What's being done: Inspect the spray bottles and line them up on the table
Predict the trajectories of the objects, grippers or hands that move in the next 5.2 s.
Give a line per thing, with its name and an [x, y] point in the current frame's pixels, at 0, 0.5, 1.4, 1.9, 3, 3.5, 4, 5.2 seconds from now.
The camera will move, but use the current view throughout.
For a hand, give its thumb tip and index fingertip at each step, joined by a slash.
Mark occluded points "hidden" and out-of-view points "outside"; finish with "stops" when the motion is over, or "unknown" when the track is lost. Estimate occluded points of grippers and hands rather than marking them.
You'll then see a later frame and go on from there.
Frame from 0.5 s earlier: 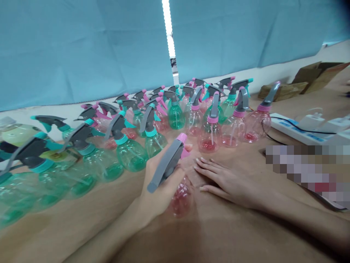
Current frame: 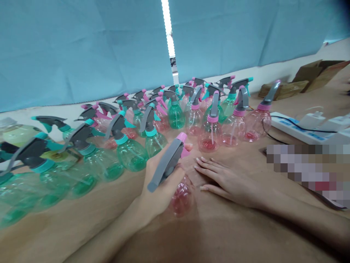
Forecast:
left hand: [183, 165]/[186, 163] [182, 165]/[189, 152] [183, 168]/[188, 165] [185, 165]/[190, 151] [184, 157]/[191, 140] [182, 159]/[191, 140] [187, 162]/[191, 157] [190, 155]/[189, 135]

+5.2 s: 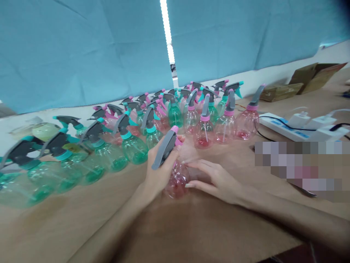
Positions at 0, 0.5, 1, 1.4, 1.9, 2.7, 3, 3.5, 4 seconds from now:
pink spray bottle: [176, 167] [177, 168] [182, 145] [179, 137] [176, 135] stops
pink spray bottle: [204, 128] [204, 128] [204, 128] [204, 128] [204, 128] [204, 128] [203, 127] [204, 135] [183, 167]
left hand: [180, 146]/[180, 130] [185, 150]/[180, 132] [169, 182]/[172, 173] [169, 182]/[174, 173] [170, 182]/[174, 172] [184, 176]/[188, 166] [198, 174]/[202, 164] [196, 168]/[201, 168] [194, 165]/[186, 143]
right hand: [188, 185]/[183, 168] [169, 196]/[177, 161] [182, 158]/[187, 136] [180, 147]/[183, 129] [177, 144]/[180, 126] [204, 131]/[209, 120] [201, 129]/[209, 112] [200, 137]/[209, 132] [178, 183]/[178, 162]

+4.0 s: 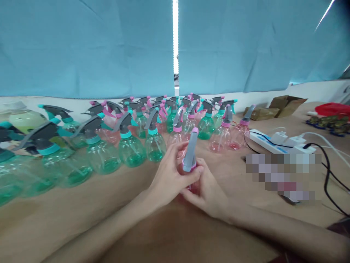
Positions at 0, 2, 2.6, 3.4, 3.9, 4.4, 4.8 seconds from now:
pink spray bottle: [190, 169] [166, 169] [166, 169] [166, 164] stops
left hand: [198, 168]/[191, 147] [170, 157]/[165, 161] [170, 157]/[171, 159] [170, 151]/[168, 155] [171, 152]/[172, 151] unknown
right hand: [181, 187]/[182, 165] [184, 183]/[176, 174] stops

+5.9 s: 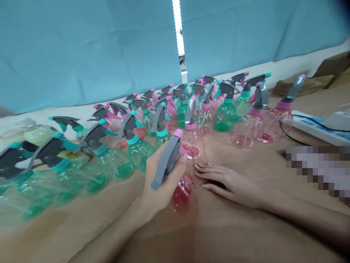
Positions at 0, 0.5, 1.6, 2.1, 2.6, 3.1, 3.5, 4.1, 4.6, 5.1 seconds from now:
left hand: [185, 156]/[186, 157] [184, 156]/[185, 159] [181, 156]/[183, 162] [186, 153]/[183, 162] [186, 156]/[180, 167] [183, 167]/[188, 156] [186, 164]/[191, 148] [182, 164]/[188, 160] [181, 166]/[185, 165] [180, 167]/[193, 154]

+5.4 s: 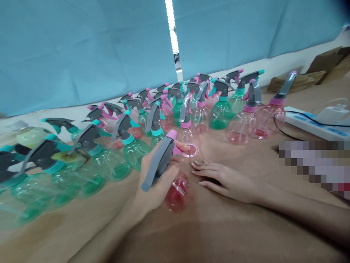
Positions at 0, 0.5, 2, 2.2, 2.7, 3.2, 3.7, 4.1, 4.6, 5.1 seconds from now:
pink spray bottle: [175, 180] [175, 181] [177, 183] [178, 183] [215, 176] [231, 150] [218, 129] [214, 127] stops
left hand: [176, 164]/[186, 152] [177, 163]/[185, 152] [180, 156]/[186, 144] [181, 155]/[187, 146] [227, 147]/[225, 140] [230, 186]/[209, 151] [225, 196]/[212, 170] [225, 197]/[213, 170] [224, 195]/[213, 170] [225, 187]/[216, 165]
right hand: [202, 184]/[190, 174] [202, 185]/[190, 174] [200, 204]/[189, 173] [197, 213]/[187, 173] [203, 212]/[196, 155] [227, 169]/[230, 142] [214, 141]/[216, 117] [212, 139]/[211, 117] [222, 142]/[226, 110] [248, 122]/[256, 103]

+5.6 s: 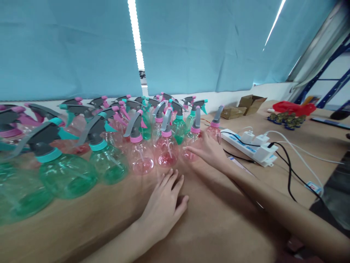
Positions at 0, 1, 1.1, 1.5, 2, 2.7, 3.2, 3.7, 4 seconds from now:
pink spray bottle: [193, 140] [146, 230] [134, 241] [84, 258] [63, 256] [75, 241] [90, 225] stops
left hand: [186, 197]/[183, 178] [168, 184]/[168, 161] [153, 192]/[160, 171] [113, 201]/[113, 198] [109, 201]/[119, 196] [113, 201]/[118, 195] [117, 192]/[114, 192] [119, 190]/[117, 192] [117, 190]/[108, 199]
right hand: [186, 148]/[195, 134] outside/[155, 198] outside/[147, 205] outside/[123, 204] outside/[139, 209] [142, 253]/[136, 208] [145, 250]/[139, 208] [155, 211]/[153, 192] [155, 212]/[151, 191]

